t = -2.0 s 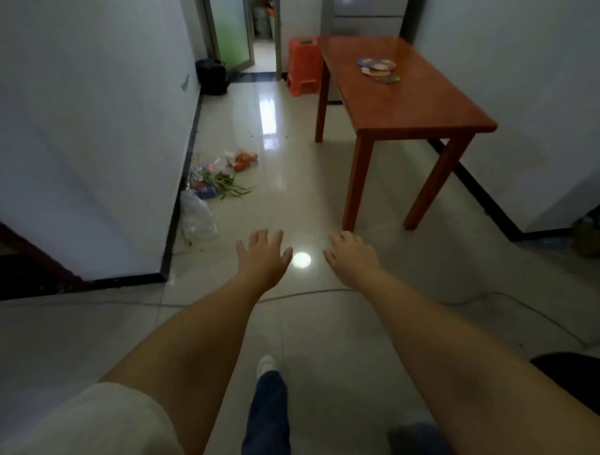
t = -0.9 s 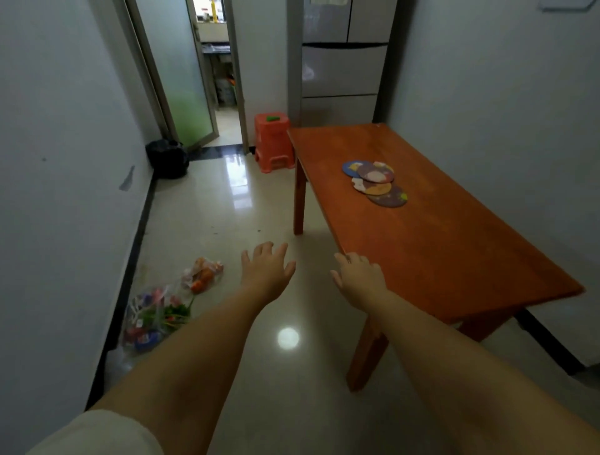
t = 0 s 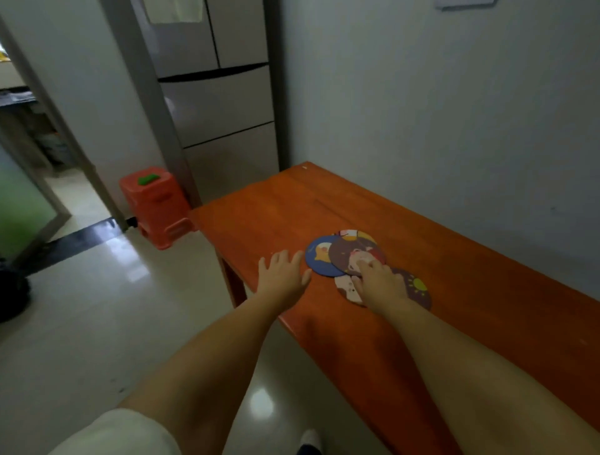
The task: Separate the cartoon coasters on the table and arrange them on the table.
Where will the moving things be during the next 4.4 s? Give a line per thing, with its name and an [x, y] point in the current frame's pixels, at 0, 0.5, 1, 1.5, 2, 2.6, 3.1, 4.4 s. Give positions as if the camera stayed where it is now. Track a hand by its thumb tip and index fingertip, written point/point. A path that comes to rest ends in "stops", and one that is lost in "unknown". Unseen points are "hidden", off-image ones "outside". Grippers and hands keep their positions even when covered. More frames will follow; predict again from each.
purple coaster with pink bear: [356, 254] [356, 254] [357, 258] [302, 234] [266, 242] [260, 239] stops
blue dog coaster: [322, 255] [322, 255] [322, 255] [322, 255] [322, 255] [322, 255] [329, 253] [456, 405]
left hand: [310, 268]/[299, 250] [336, 253]/[334, 259] [329, 252]/[328, 247] [279, 226]/[276, 219] [244, 223]/[244, 223] [297, 227]/[299, 225] [313, 242]/[311, 247] [431, 361]/[432, 353]
right hand: [353, 275]/[359, 261] [380, 263]/[391, 269] [381, 261]/[386, 259] [322, 228]/[325, 226] [276, 237]/[285, 237] [336, 247]/[350, 252] [357, 267]/[355, 265] [501, 442]/[508, 447]

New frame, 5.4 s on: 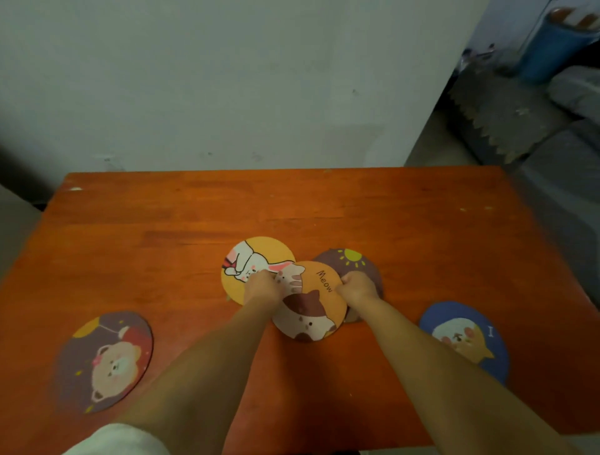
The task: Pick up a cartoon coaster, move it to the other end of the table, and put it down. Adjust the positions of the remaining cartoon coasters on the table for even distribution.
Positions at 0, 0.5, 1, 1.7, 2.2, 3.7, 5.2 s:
orange Meow cat coaster: [309, 300] [414, 306] outside outside outside [501, 250] [501, 250]
left hand: [276, 279]/[273, 289] [378, 265]/[377, 280] [590, 330]/[592, 346] outside [592, 208]/[583, 214] [485, 270]/[471, 279] [357, 104]/[352, 109]
right hand: [342, 288]/[348, 289] [448, 297]/[452, 301] outside outside outside [471, 212]/[459, 208] [361, 70]/[355, 73]

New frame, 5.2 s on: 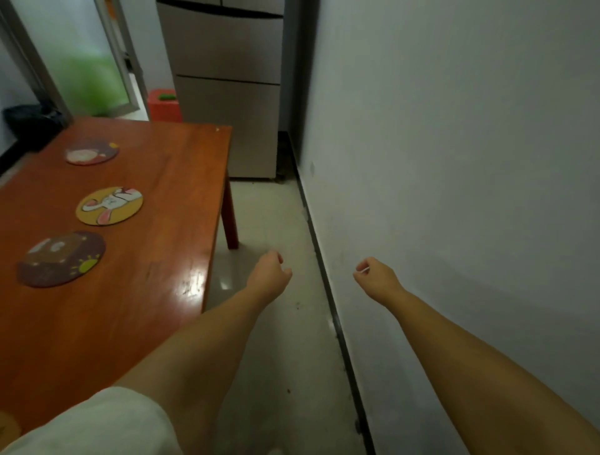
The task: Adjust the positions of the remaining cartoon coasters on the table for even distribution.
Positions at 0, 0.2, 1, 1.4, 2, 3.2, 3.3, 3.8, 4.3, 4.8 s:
brown bear and sun coaster: [61, 259] [61, 259] [61, 259] [61, 259] [70, 257] [132, 334] [115, 332] stops
yellow rabbit coaster: [110, 205] [110, 205] [110, 205] [110, 205] [110, 205] [110, 205] [110, 205] [110, 205] [117, 211] [123, 192]
left hand: [288, 268]/[280, 265] [264, 242]/[256, 240] [92, 265]/[79, 272] [51, 279]/[22, 300] [50, 281]/[42, 295] [113, 371]/[75, 399] [104, 365]/[67, 393] [98, 243]/[87, 252] [94, 230]/[82, 241] [101, 214]/[100, 204]
right hand: [356, 272]/[358, 271] [327, 237]/[329, 239] [147, 212]/[147, 212] [90, 222]/[93, 222] [82, 236]/[79, 234] [132, 303]/[129, 299] [129, 294]/[129, 288] [130, 199]/[131, 198] [122, 198]/[126, 190] [130, 184]/[132, 171]

